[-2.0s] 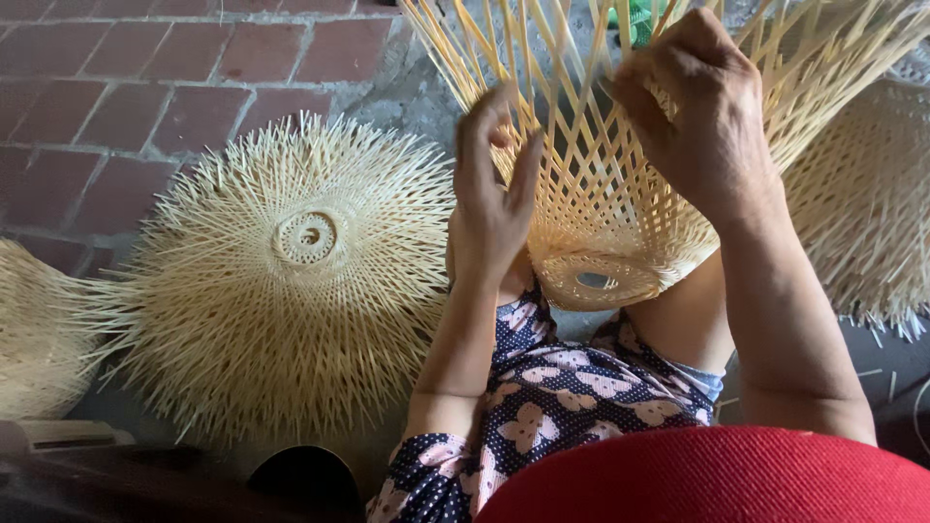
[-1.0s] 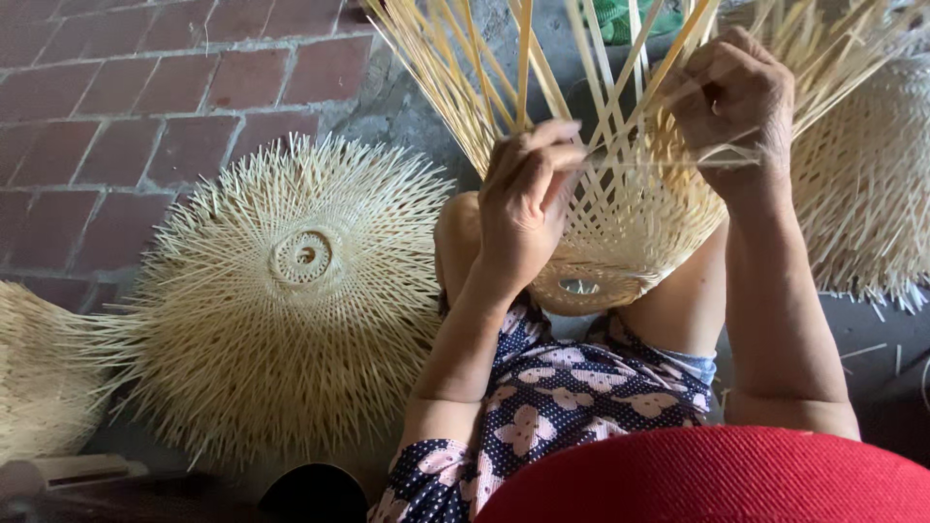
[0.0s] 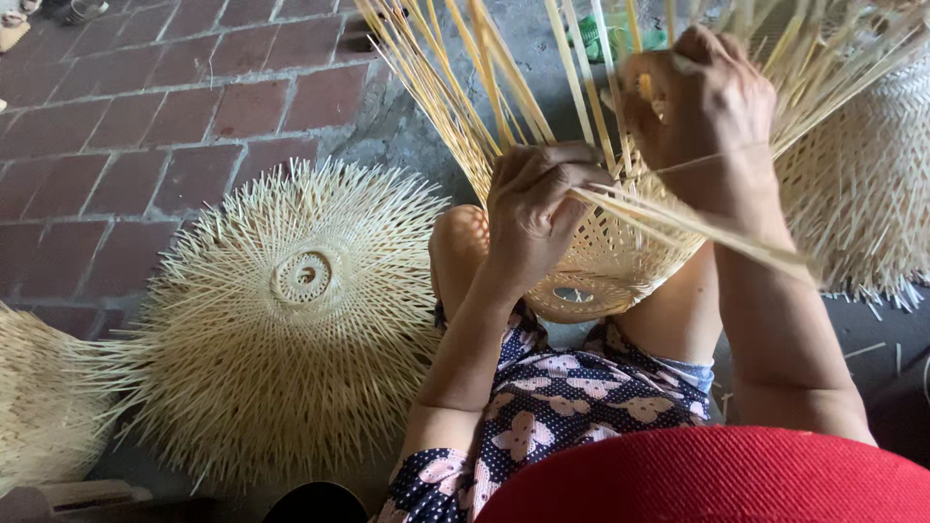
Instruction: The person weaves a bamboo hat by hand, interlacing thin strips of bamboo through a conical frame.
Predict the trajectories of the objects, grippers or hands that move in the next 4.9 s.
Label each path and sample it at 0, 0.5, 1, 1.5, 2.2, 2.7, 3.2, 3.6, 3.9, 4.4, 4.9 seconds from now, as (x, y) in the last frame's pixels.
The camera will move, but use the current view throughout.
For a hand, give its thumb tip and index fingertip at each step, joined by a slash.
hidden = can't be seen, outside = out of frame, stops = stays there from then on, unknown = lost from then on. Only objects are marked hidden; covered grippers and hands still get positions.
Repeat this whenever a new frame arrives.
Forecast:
partly woven bamboo hat with long loose strips: (622, 225) (616, 218) (614, 202) (606, 211) (610, 195) (607, 192) (602, 180) (595, 178) stops
left hand: (604, 185)/(593, 179) (604, 192)/(597, 175) (588, 172)/(584, 152) (587, 169)/(593, 171) (575, 174)/(569, 150) (569, 175)/(528, 138) (590, 255)/(537, 191) (601, 284)/(540, 196) (598, 284)/(541, 198) (597, 267)/(545, 197) (593, 270)/(553, 195)
right hand: (632, 94)/(639, 80) (596, 136)/(608, 124) (642, 92)/(660, 71) (591, 126)/(602, 100) (655, 46)/(644, 36) (665, 45)/(657, 33) (641, 51)/(633, 17) (643, 51)/(650, 52) (654, 57)/(655, 63) (653, 58)/(659, 20) (658, 57)/(665, 22)

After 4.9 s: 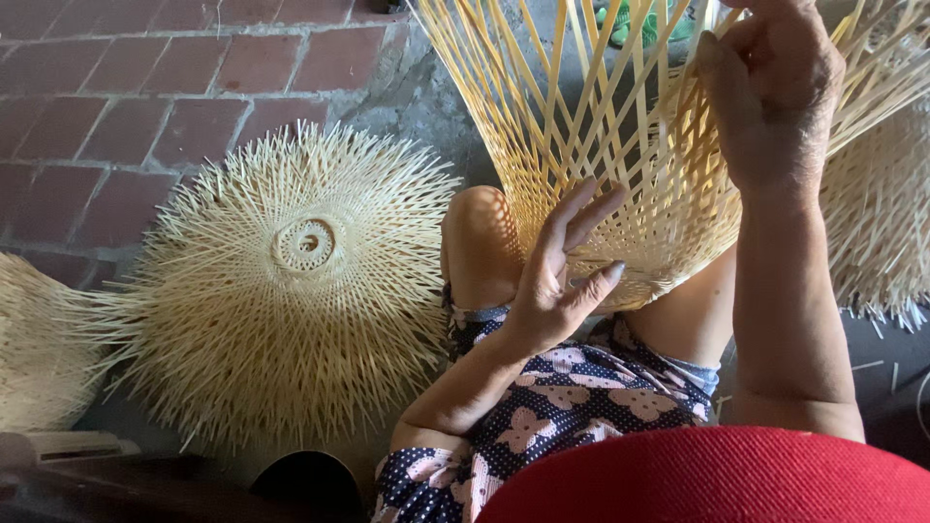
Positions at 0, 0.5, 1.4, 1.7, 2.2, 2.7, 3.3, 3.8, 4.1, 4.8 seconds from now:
partly woven bamboo hat with long loose strips: (631, 171) (627, 175) (645, 181) (648, 202) (655, 208) (658, 216) (668, 216) (667, 222) (665, 217) (665, 204)
left hand: (619, 269)/(586, 188) (552, 153)/(513, 116) (572, 160)/(550, 143) (616, 184)/(599, 159) (638, 172)/(633, 149) (660, 184)/(659, 158) (641, 178)/(665, 159) (662, 187)/(664, 174) (665, 181)/(666, 172) (662, 172)/(653, 156)
right hand: (714, 54)/(728, 17) (725, 56)/(738, 10) (752, 59)/(772, 22) (740, 82)/(756, 49) (748, 76)/(758, 57) (746, 78)/(753, 55) (741, 81)/(770, 47) (710, 104)/(727, 98) (697, 105)/(717, 113) (747, 137)/(750, 105)

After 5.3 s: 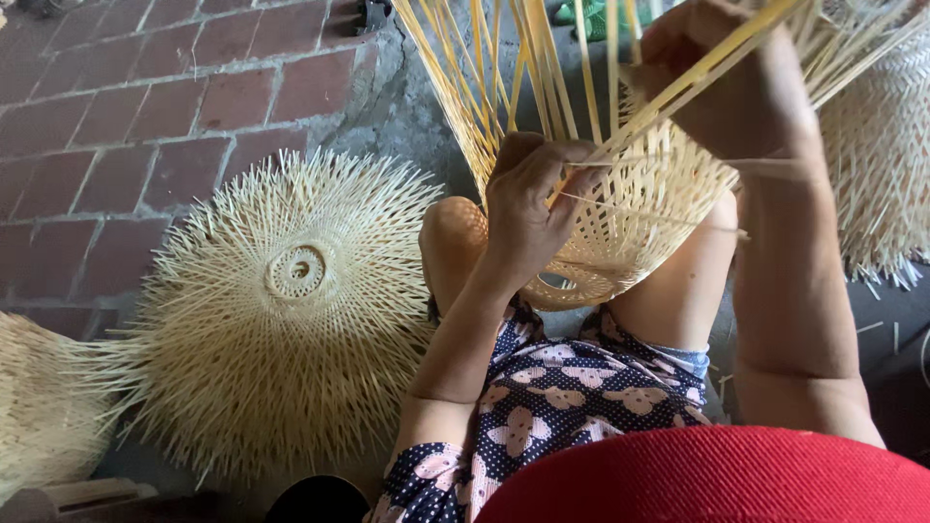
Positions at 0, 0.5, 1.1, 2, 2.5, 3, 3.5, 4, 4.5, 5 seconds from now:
partly woven bamboo hat with long loose strips: (618, 196) (610, 203) (614, 189) (613, 185) (631, 191) (594, 178) (590, 178) (599, 189) (625, 197) (610, 186)
left hand: (603, 171)/(594, 155) (616, 175)/(605, 162) (595, 157)/(581, 151) (596, 147)/(581, 138) (627, 140)/(593, 130) (569, 146)/(503, 67) (517, 136)/(499, 142) (567, 167)/(549, 153) (602, 168)/(555, 118) (590, 162)/(555, 110)
right hand: (629, 70)/(644, 55) (619, 120)/(637, 96) (632, 70)/(666, 33) (639, 115)/(652, 83) (640, 72)/(641, 58) (656, 78)/(657, 74) (660, 59)/(685, 70) (655, 63)/(663, 67) (672, 54)/(685, 72) (659, 60)/(673, 50)

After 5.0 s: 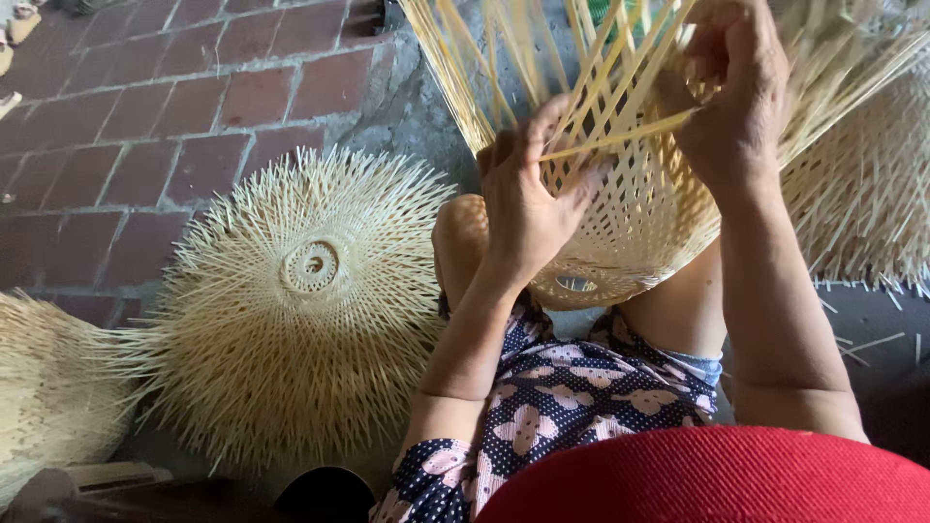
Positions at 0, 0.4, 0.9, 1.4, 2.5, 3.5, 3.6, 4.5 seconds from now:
left hand: (606, 165)/(573, 112) (609, 176)/(610, 160) (619, 180)/(613, 165) (618, 168)/(606, 152) (618, 175)/(600, 160) (614, 158)/(601, 158) (607, 153)/(585, 142) (610, 128)/(601, 127)
right hand: (679, 64)/(693, 55) (668, 74)/(683, 87) (725, 106)/(701, 94) (685, 96)/(700, 59) (675, 124)/(665, 97) (604, 101)/(624, 82) (634, 115)/(653, 91) (688, 28)/(686, 35)

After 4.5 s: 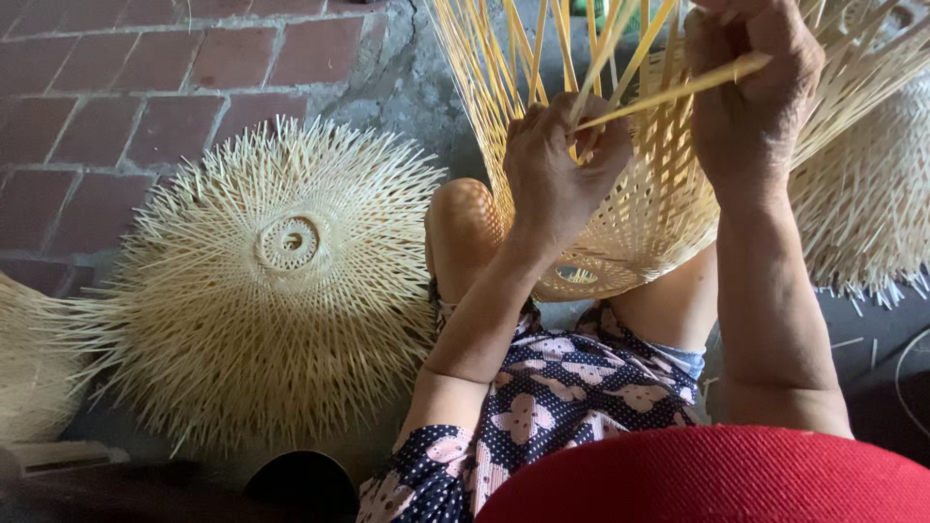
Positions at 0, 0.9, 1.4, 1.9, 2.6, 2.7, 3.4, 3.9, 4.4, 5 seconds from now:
partly woven bamboo hat with long loose strips: (639, 182) (641, 197) (638, 189) (628, 186) (628, 179) (628, 180) (612, 173) (612, 170) (627, 190) (634, 190)
left hand: (619, 124)/(610, 123) (615, 180)/(620, 165) (611, 173)/(619, 167) (603, 162)/(610, 147) (609, 165)/(609, 161) (611, 167)/(610, 164) (579, 142)/(557, 109) (546, 139)/(542, 145) (599, 162)/(584, 164) (606, 171)/(587, 145)
right hand: (708, 25)/(707, 33) (664, 79)/(682, 58) (621, 118)/(632, 94) (636, 73)/(668, 25) (628, 73)/(646, 69) (619, 103)/(636, 86) (658, 65)/(671, 25) (689, 57)/(698, 30) (681, 65)/(702, 24) (664, 64)/(670, 50)

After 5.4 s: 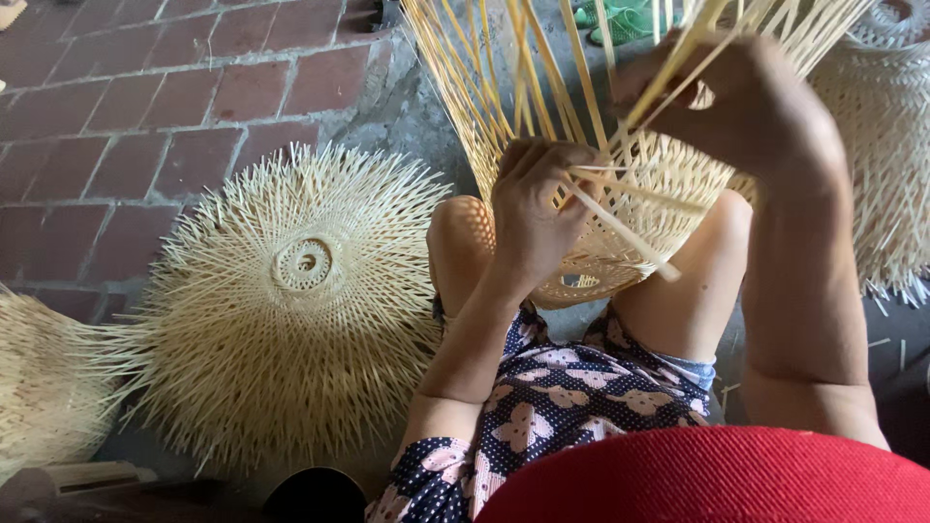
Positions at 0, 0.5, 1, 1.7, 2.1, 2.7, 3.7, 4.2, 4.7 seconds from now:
partly woven bamboo hat with long loose strips: (625, 192) (618, 187) (614, 189) (614, 187) (607, 188) (607, 184) (601, 176) (619, 189) (641, 194)
left hand: (607, 174)/(595, 165) (605, 163)/(591, 153) (584, 166)/(578, 152) (595, 160)/(582, 148) (576, 167)/(575, 165) (578, 152)/(560, 151) (522, 160)/(515, 166) (591, 176)/(576, 161) (619, 181)/(587, 132)
right hand: (615, 99)/(617, 73) (716, 143)/(692, 93) (602, 72)/(623, 78) (641, 125)/(648, 48) (586, 87)/(600, 72) (615, 133)/(620, 113) (656, 64)/(646, 51) (659, 81)/(653, 69) (669, 67)/(665, 70)

